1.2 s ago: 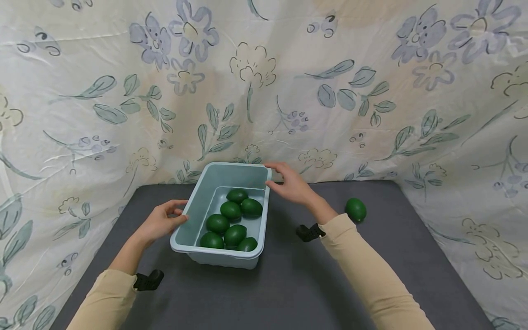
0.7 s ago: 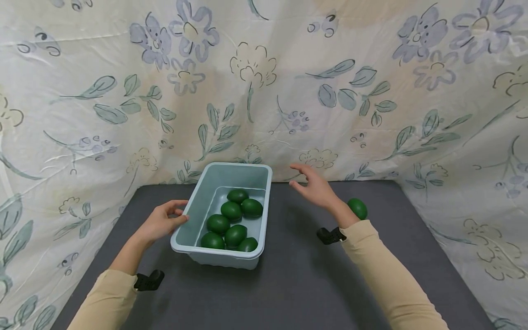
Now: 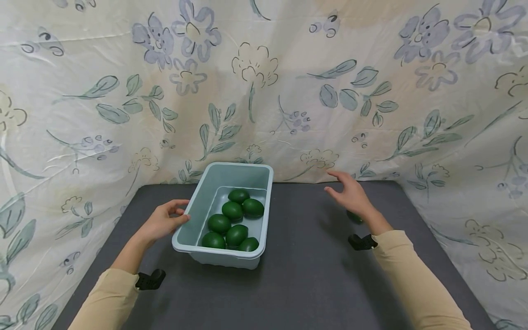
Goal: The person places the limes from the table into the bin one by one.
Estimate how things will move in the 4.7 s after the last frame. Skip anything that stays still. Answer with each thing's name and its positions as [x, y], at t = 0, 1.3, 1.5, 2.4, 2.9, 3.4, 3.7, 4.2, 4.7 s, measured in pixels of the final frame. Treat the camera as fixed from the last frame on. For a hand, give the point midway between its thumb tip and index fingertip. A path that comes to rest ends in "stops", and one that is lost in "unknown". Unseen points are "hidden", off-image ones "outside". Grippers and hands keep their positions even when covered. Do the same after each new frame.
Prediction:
green lime: [355, 217] [357, 208] [356, 208] [353, 199] [344, 193] [334, 185] [326, 182] [309, 177] [294, 173]
right hand: [329, 181] [357, 203] [357, 204] [352, 197] [343, 190] [331, 183] [322, 180] [306, 175] [289, 172]

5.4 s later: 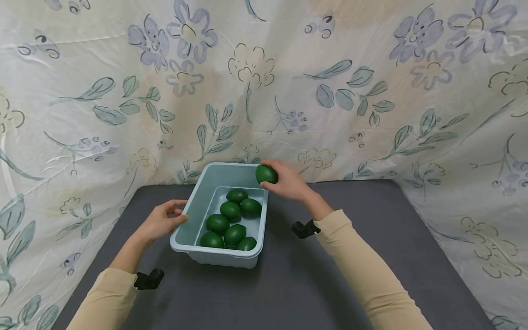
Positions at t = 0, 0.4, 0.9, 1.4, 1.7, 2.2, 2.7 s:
green lime: [266, 175] [256, 179] [245, 184] [243, 189] [245, 222] stops
right hand: [262, 174] [251, 178] [240, 184] [238, 187] [241, 186] [248, 184] [276, 180]

